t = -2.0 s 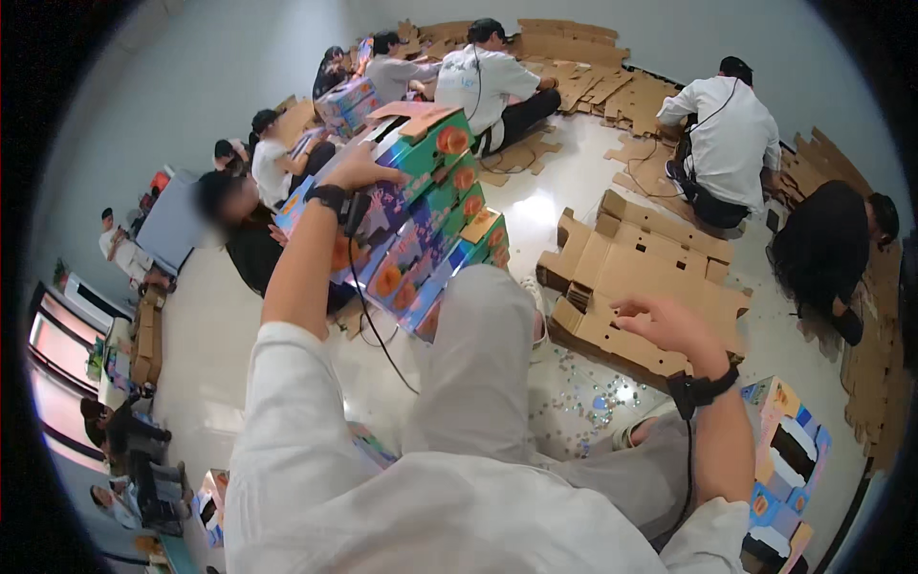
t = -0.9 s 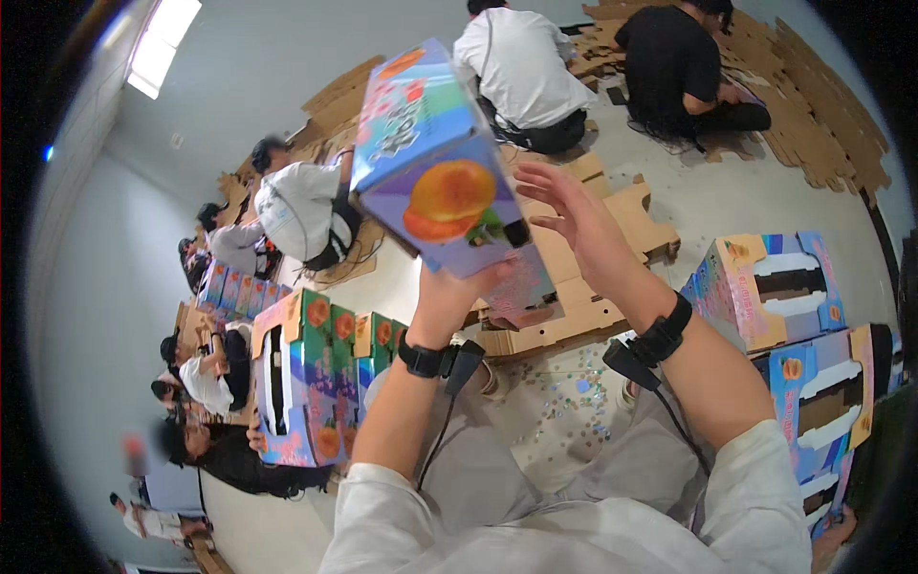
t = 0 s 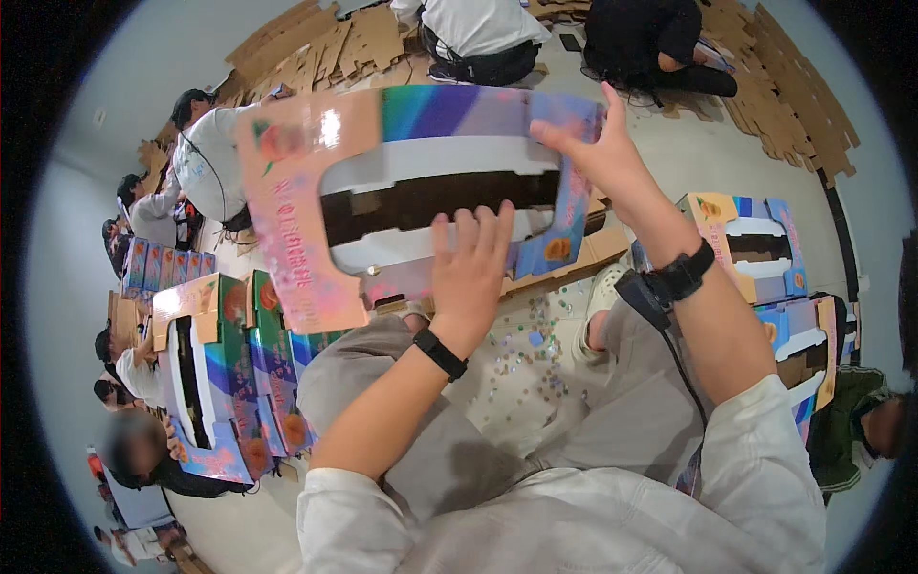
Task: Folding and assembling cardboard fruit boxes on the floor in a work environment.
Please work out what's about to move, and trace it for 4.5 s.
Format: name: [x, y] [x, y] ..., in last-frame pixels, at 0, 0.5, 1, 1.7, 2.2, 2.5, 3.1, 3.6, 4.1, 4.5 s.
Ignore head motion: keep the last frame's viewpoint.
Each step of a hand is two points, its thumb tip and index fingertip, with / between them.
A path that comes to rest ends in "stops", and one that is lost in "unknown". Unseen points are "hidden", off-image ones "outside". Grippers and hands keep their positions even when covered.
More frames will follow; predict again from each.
colorful cardboard peach box: [419, 201] [422, 200] [452, 222] [397, 205] [395, 191] [418, 194] [430, 194] [457, 183] [476, 224] [451, 192]
left hand: [487, 255]/[504, 208] [486, 265]/[500, 218] [489, 289]/[503, 251] [462, 242]/[467, 197] [431, 233]/[441, 190] [440, 245]/[460, 201] [484, 253]/[501, 208] [374, 193]/[284, 192] [372, 190]/[340, 176] [359, 202]/[296, 189]
right hand: [534, 149]/[599, 91] [553, 157]/[559, 145] [550, 184]/[544, 180] [488, 243]/[536, 174] [539, 218]/[545, 183] [566, 179]/[561, 167] [557, 175]/[587, 138] [579, 154]/[609, 107] [553, 196]/[553, 180] [621, 160]/[633, 129]

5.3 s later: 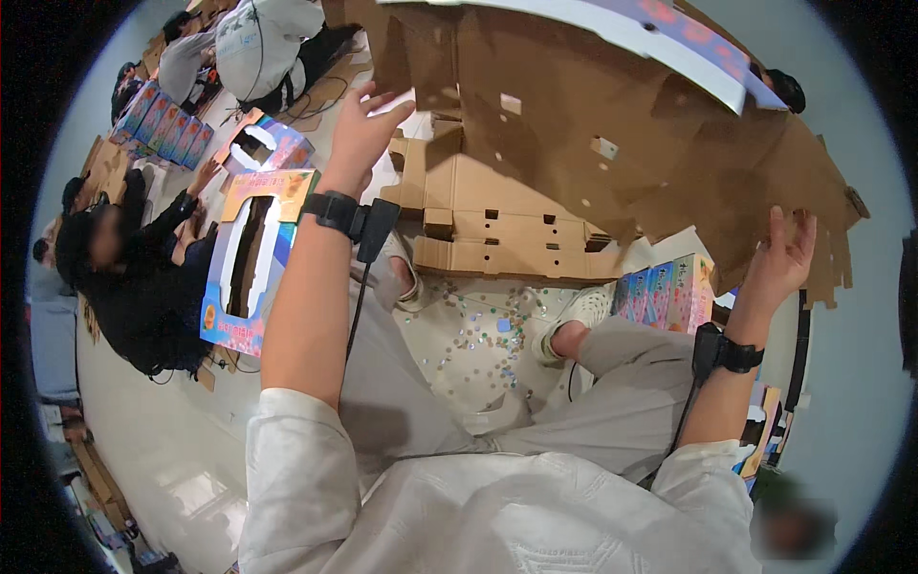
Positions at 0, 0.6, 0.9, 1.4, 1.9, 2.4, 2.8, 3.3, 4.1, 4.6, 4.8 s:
colorful cardboard peach box: [602, 129] [590, 197] [621, 179] [567, 204] [551, 175] [531, 185] [536, 185] [535, 191] [519, 193] stops
left hand: [402, 106]/[372, 88] [462, 135]/[455, 120] [453, 121]/[450, 106] [450, 129]/[450, 121] [468, 134]/[466, 125] [471, 150]/[473, 140] [491, 170]/[494, 159] [475, 165]/[480, 152] [453, 170]/[458, 157] [434, 150]/[437, 139] [439, 151]/[442, 140]
right hand: [775, 211]/[800, 205] [689, 195]/[699, 188] [717, 180]/[728, 164] [680, 212]/[687, 197] [652, 168]/[660, 149] [596, 207]/[604, 192] [520, 255]/[530, 233] [493, 234]/[510, 216] [474, 240]/[478, 219] [466, 237]/[479, 212] [452, 246]/[477, 207]

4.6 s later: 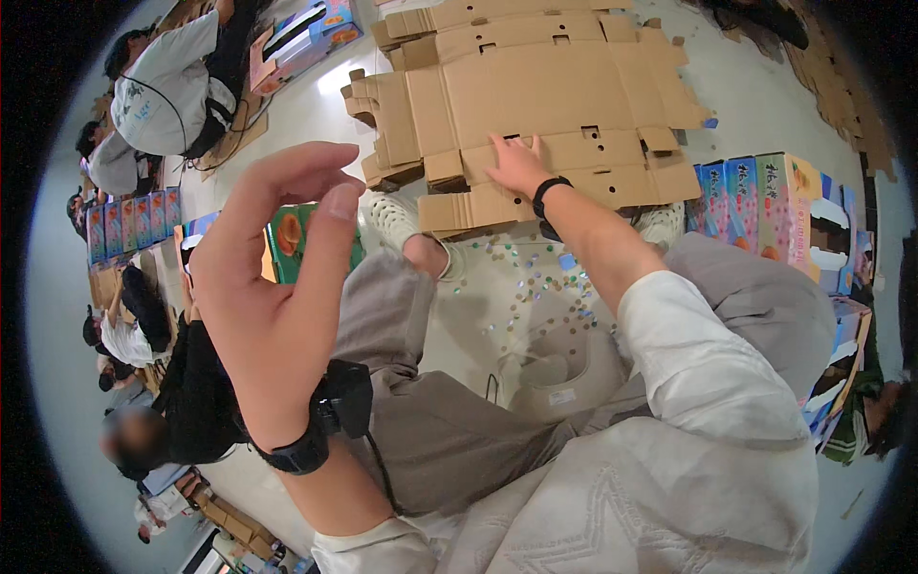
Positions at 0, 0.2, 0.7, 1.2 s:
left hand: [338, 194]/[335, 165] [346, 191]/[343, 163] [360, 205]/[359, 163] [402, 187]/[401, 158]
right hand: [487, 173]/[491, 136] [474, 189]/[486, 132] [469, 192]/[475, 132] [476, 186]/[476, 137]

